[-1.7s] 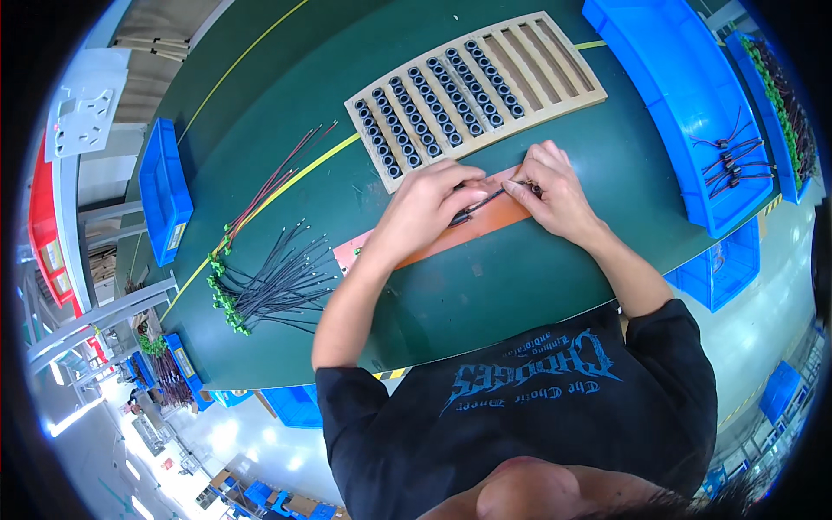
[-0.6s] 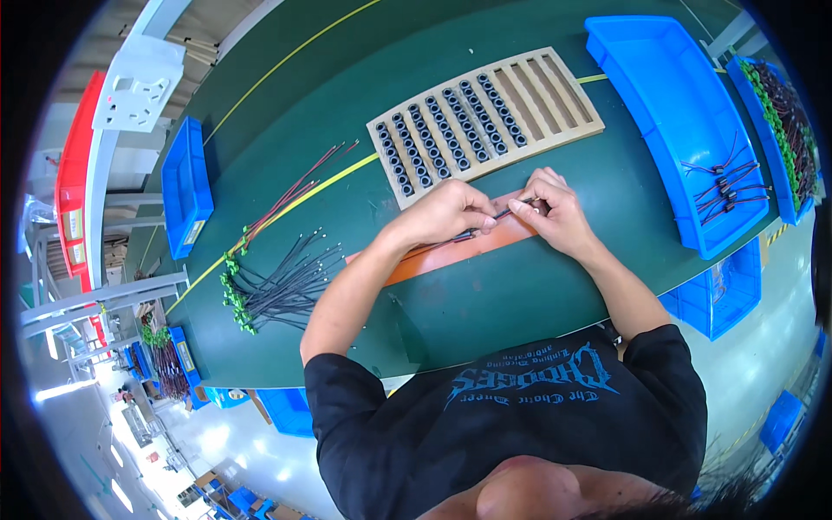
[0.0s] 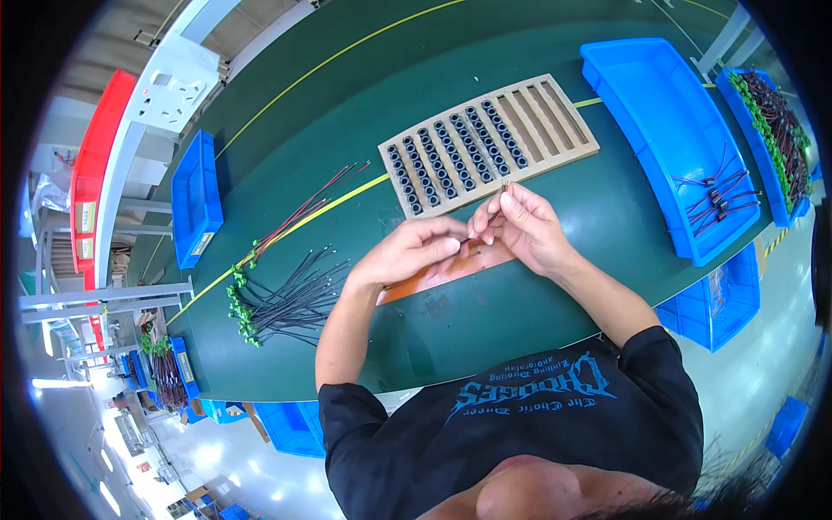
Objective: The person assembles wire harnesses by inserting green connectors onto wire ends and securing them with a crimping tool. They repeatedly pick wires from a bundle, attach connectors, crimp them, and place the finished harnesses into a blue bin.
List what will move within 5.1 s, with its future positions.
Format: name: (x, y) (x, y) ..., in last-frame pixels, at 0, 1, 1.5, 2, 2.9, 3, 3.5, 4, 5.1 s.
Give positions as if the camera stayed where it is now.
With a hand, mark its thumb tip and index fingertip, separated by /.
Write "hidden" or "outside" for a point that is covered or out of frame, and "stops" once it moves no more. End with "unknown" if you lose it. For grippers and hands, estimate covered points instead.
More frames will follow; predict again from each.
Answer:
red and black wire harness with ferrite core: (471, 239) (445, 261) (434, 241) (442, 203) (446, 209) (448, 209) (452, 214) (432, 210) (466, 229)
left hand: (459, 232)/(472, 242) (446, 268)/(456, 258) (439, 248)/(448, 232) (437, 206)/(458, 215) (442, 219)/(457, 202) (443, 220)/(457, 202) (444, 218)/(464, 198) (419, 201)/(448, 195) (453, 217)/(485, 219)
right hand: (507, 195)/(494, 215) (476, 210)/(473, 234) (416, 156)/(395, 170) (445, 119)/(441, 149) (424, 138)/(420, 131) (426, 139)/(426, 134) (431, 128)/(418, 138) (438, 118)/(421, 134) (435, 126)/(430, 148)

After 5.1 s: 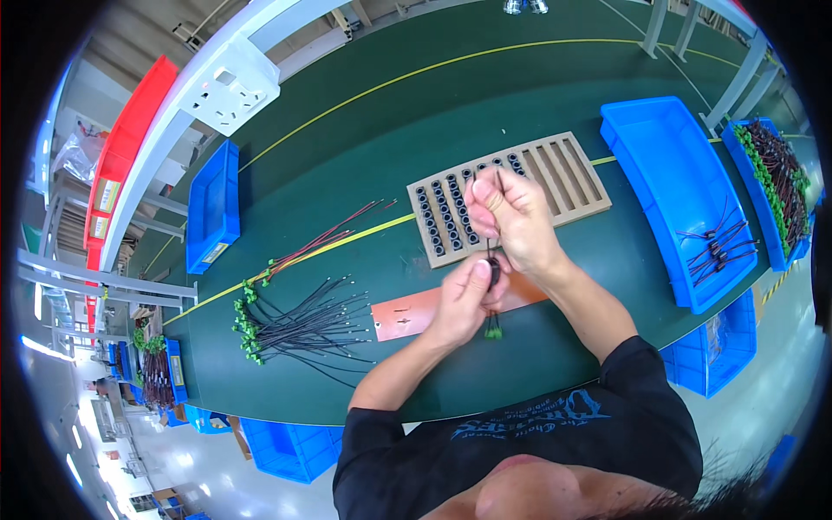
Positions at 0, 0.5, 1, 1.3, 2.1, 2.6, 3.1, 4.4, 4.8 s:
red and black wire harness with ferrite core: (493, 270) (483, 252) (491, 255) (493, 249) (745, 220) (726, 237) (714, 246) hidden hidden
left hand: (480, 258)/(508, 263) (478, 254)/(499, 239) (487, 253)/(511, 247) (496, 262)/(508, 263) (543, 317)/(550, 303) (537, 315)/(544, 307) (527, 312)/(536, 308) (525, 323)/(539, 316) (530, 337)/(546, 330)
right hand: (477, 172)/(469, 192) (467, 177)/(458, 188) (472, 169)/(463, 193) (490, 155)/(478, 177) (757, 200)/(746, 209) (732, 219)/(735, 247) (718, 240)/(721, 251) (709, 234)/(705, 222) (703, 225)/(698, 217)

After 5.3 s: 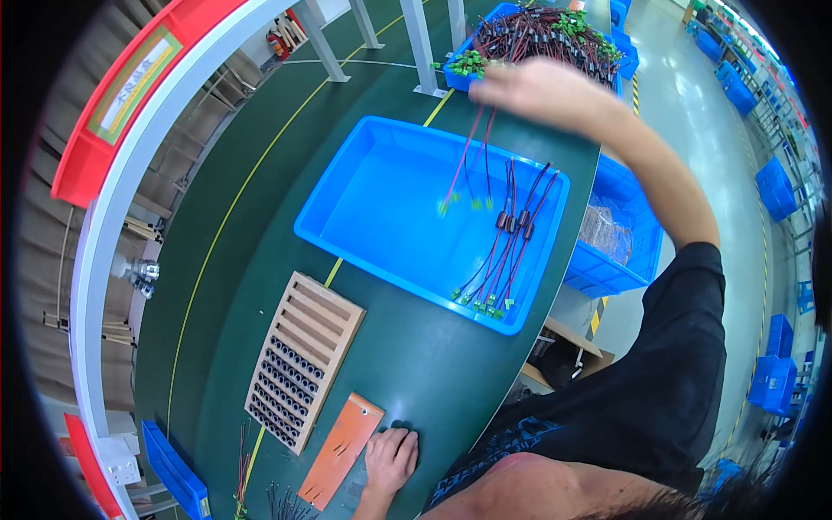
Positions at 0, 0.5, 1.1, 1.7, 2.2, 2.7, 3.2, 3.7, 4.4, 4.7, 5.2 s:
bunch of red and black wire harnesses: (486, 110) (503, 31) hidden hidden hidden hidden hidden hidden hidden hidden hidden
bunch of red and black wire harnesses: (507, 224) (507, 224) (507, 224) (498, 237) (513, 44) (526, 37) hidden hidden hidden hidden hidden
pair of red and black wire harnesses: (526, 225) (526, 225) (526, 225) (526, 225) (526, 225) (526, 225) (526, 225) (512, 232) (524, 132) (543, 30) (544, 39)
right hand: (508, 101)/(489, 91) (519, 25)/(501, 23) (515, 122)/(493, 120) (506, 230)/(495, 228) (534, 48)/(515, 40) (537, 33)/(524, 32) (530, 89)/(518, 87) (520, 234)/(504, 229) (534, 132)/(534, 124) (554, 34)/(545, 26) (555, 39)/(543, 32)

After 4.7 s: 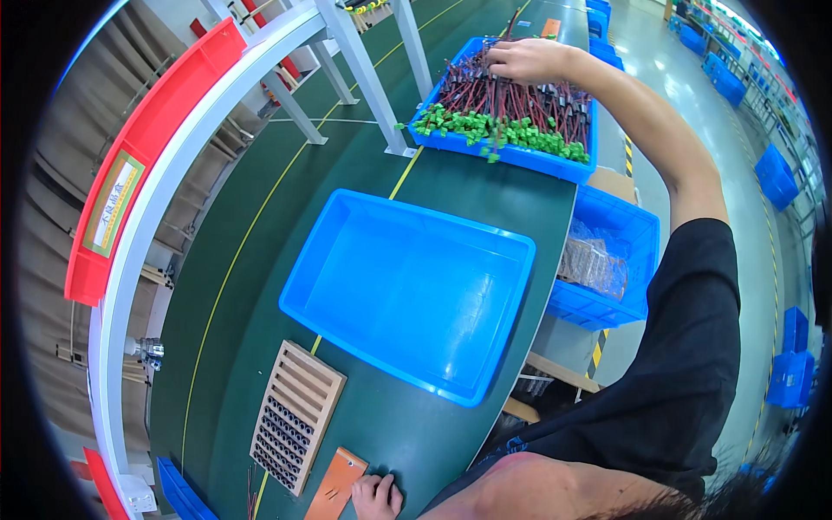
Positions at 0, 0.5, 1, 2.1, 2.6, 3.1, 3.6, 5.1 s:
left hand: (396, 488)/(389, 474) (399, 495)/(391, 481) (401, 497)/(392, 481) (395, 480)/(390, 475) (391, 495)/(386, 491) outside outside outside
right hand: (512, 75)/(501, 68) (519, 76)/(506, 71) (527, 70)/(515, 67) (371, 350)/(373, 330) (331, 429)/(331, 426) (343, 467)/(340, 468) (324, 373)/(321, 367) (331, 381)/(327, 372)

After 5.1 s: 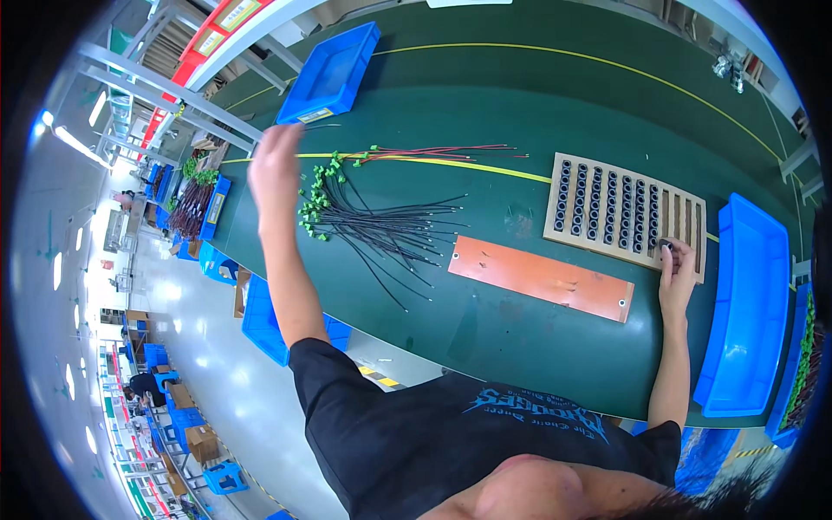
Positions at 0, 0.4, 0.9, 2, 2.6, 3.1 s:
black wire with green connector: (289, 130) (404, 156) (378, 149) (518, 267) (526, 258) (525, 260)
red wire with green connector: hidden (421, 152) (383, 145) (518, 273) (524, 263) (524, 265)
black cylindrical ferrite core: (664, 246) (660, 245) (663, 244) (622, 275) (624, 264) (619, 266)
left hand: (292, 142)/(301, 124) (430, 160)/(433, 159) (392, 148)/(395, 138) (577, 286)/(573, 284) (580, 269)/(577, 271) (579, 271)/(576, 275)
right hand: (667, 249)/(672, 242) (661, 249)/(667, 243) (664, 247)/(669, 241) (626, 275)/(613, 261) (630, 269)/(628, 250) (620, 272)/(625, 247)

